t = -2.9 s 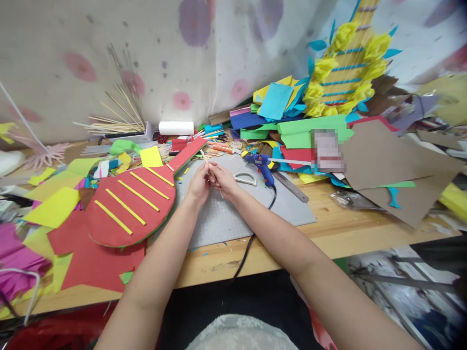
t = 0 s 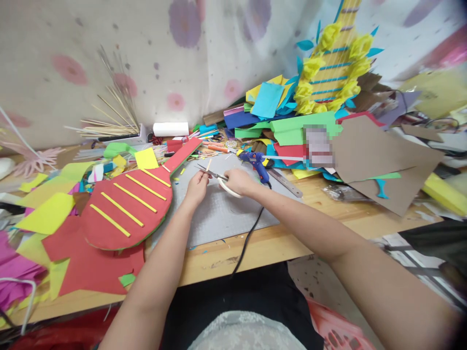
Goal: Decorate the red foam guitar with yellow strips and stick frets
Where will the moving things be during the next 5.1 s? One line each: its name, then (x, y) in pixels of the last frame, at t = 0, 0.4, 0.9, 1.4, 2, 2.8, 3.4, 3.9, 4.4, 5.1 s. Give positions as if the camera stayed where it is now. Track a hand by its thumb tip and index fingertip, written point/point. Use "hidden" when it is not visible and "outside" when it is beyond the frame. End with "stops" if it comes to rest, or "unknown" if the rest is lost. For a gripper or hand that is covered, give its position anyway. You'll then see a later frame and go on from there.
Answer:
right hand: (219, 182)/(224, 185) (220, 180)/(224, 180) (222, 181)/(227, 181) (220, 179)/(225, 179) (221, 180)/(226, 180) (220, 179)/(225, 179) (222, 181)/(225, 179) (224, 182)/(224, 179) (223, 181)/(227, 181) (222, 182)/(230, 175)

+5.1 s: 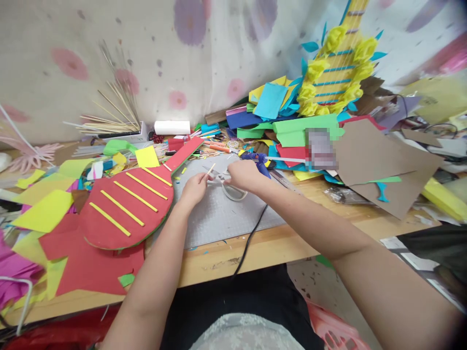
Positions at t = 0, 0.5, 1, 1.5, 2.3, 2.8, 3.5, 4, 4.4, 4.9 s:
long wooden stick: (210, 170) (212, 176) (212, 176) (221, 170) (216, 177) (195, 171) (200, 164) stops
left hand: (206, 176)/(211, 181) (209, 177)/(212, 183) (208, 178)/(210, 183) (204, 172)/(209, 179) (214, 179)/(214, 174) (201, 173)/(198, 172) (211, 176)/(210, 176) (209, 178)/(210, 176) (210, 178)/(213, 178) (210, 179)/(213, 179)
right hand: (224, 183)/(232, 175) (215, 176)/(215, 174) (212, 174)/(215, 176) (216, 170)/(215, 174) (217, 176)/(221, 178) (238, 189)/(240, 186) (221, 191)/(229, 182) (220, 194)/(229, 184) (222, 188)/(231, 186) (222, 190)/(230, 185)

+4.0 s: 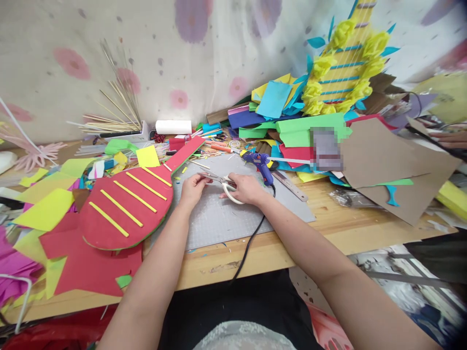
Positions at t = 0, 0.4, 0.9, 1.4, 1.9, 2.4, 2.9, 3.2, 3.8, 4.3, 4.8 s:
white-handled scissors: (224, 182) (226, 182) (226, 182) (226, 182) (227, 181) (231, 175) stops
short wooden stick piece: (209, 179) (210, 178) (211, 179) (210, 179) (211, 177) (202, 172) (172, 154) (173, 155) (174, 157) (176, 159) (178, 155)
left hand: (209, 179)/(211, 177) (210, 178)/(213, 178) (211, 180)/(213, 180) (210, 179)/(213, 180) (211, 179)/(215, 178) (210, 170)/(207, 169) (183, 159)/(174, 154) (179, 162)/(169, 159) (183, 164)/(171, 161) (183, 163)/(171, 159) (168, 152)/(174, 148)
right hand: (220, 195)/(230, 185) (223, 189)/(232, 187) (223, 191)/(231, 186) (222, 192)/(230, 186) (225, 186)/(234, 188) (226, 179)/(236, 181) stops

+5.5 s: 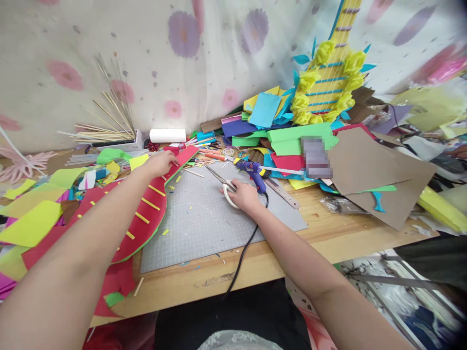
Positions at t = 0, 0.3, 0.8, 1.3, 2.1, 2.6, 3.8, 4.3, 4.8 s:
white-handled scissors: (225, 183) (224, 183) (225, 183) (226, 183) (228, 194) (228, 194) (228, 194) (227, 180) (222, 181)
long wooden stick: (194, 173) (194, 173) (194, 173) (194, 173) (191, 173) (204, 170) (197, 178) stops
short wooden stick piece: (176, 163) (174, 167) (172, 170) (172, 167) (172, 169) (179, 159) (208, 187) hidden hidden
left hand: (170, 166)/(179, 166) (169, 167)/(174, 169) (167, 170)/(173, 172) (168, 168)/(175, 165) (172, 170)/(176, 170) (182, 161)/(181, 159) (212, 186)/(209, 185) (204, 182)/(203, 182) (201, 180)/(201, 179)
right hand: (222, 188)/(231, 190) (221, 189)/(231, 190) (222, 189)/(231, 191) (225, 190)/(232, 190) (199, 174)/(196, 170) (203, 175)/(206, 178) (220, 179)/(220, 174) (229, 186)/(232, 185) (228, 187)/(229, 178)

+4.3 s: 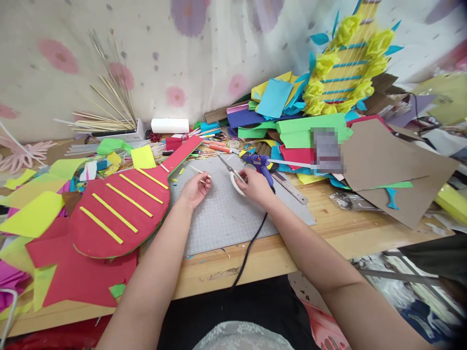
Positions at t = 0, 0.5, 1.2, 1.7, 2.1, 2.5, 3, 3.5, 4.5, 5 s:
white-handled scissors: (233, 173) (229, 173) (222, 180) (221, 181) (223, 181) (225, 181) (224, 180) (228, 180) stops
right hand: (234, 179)/(237, 178) (233, 180)/(234, 171) (219, 190)/(226, 180) (218, 191)/(226, 183) (221, 187)/(228, 182) (226, 185)/(231, 182) (227, 185)/(230, 184) (229, 187)/(231, 182) (230, 184)/(234, 185) (231, 186)/(235, 178)

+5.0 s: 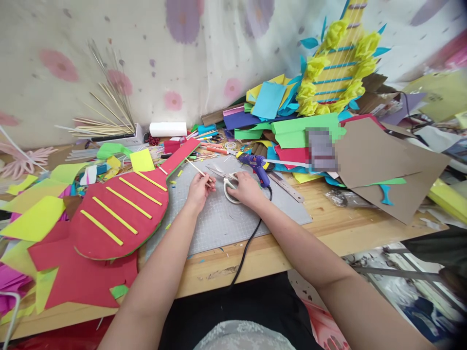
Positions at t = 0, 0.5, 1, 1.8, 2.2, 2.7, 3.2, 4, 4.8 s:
white-handled scissors: (226, 180) (233, 178) (233, 178) (233, 178) (233, 178) (233, 178) (233, 178) (233, 178) (230, 171)
long wooden stick: (198, 170) (215, 184) (199, 164) (177, 163) (179, 163) (178, 162) (199, 155) (204, 172) (202, 168)
left hand: (210, 174)/(208, 175) (212, 184)/(214, 187) (167, 151)/(171, 146) (162, 151)/(165, 159) (167, 146)/(169, 160) (168, 148)/(169, 159) (203, 161)/(209, 163) (206, 171)/(209, 170) (206, 171)/(205, 176)
right hand: (229, 187)/(233, 179) (219, 185)/(217, 179) (202, 168)/(203, 170) (180, 165)/(183, 166) (180, 164)/(184, 166) (181, 164)/(184, 166) (199, 157)/(207, 164) (204, 172)/(205, 177) (228, 179)/(234, 171)

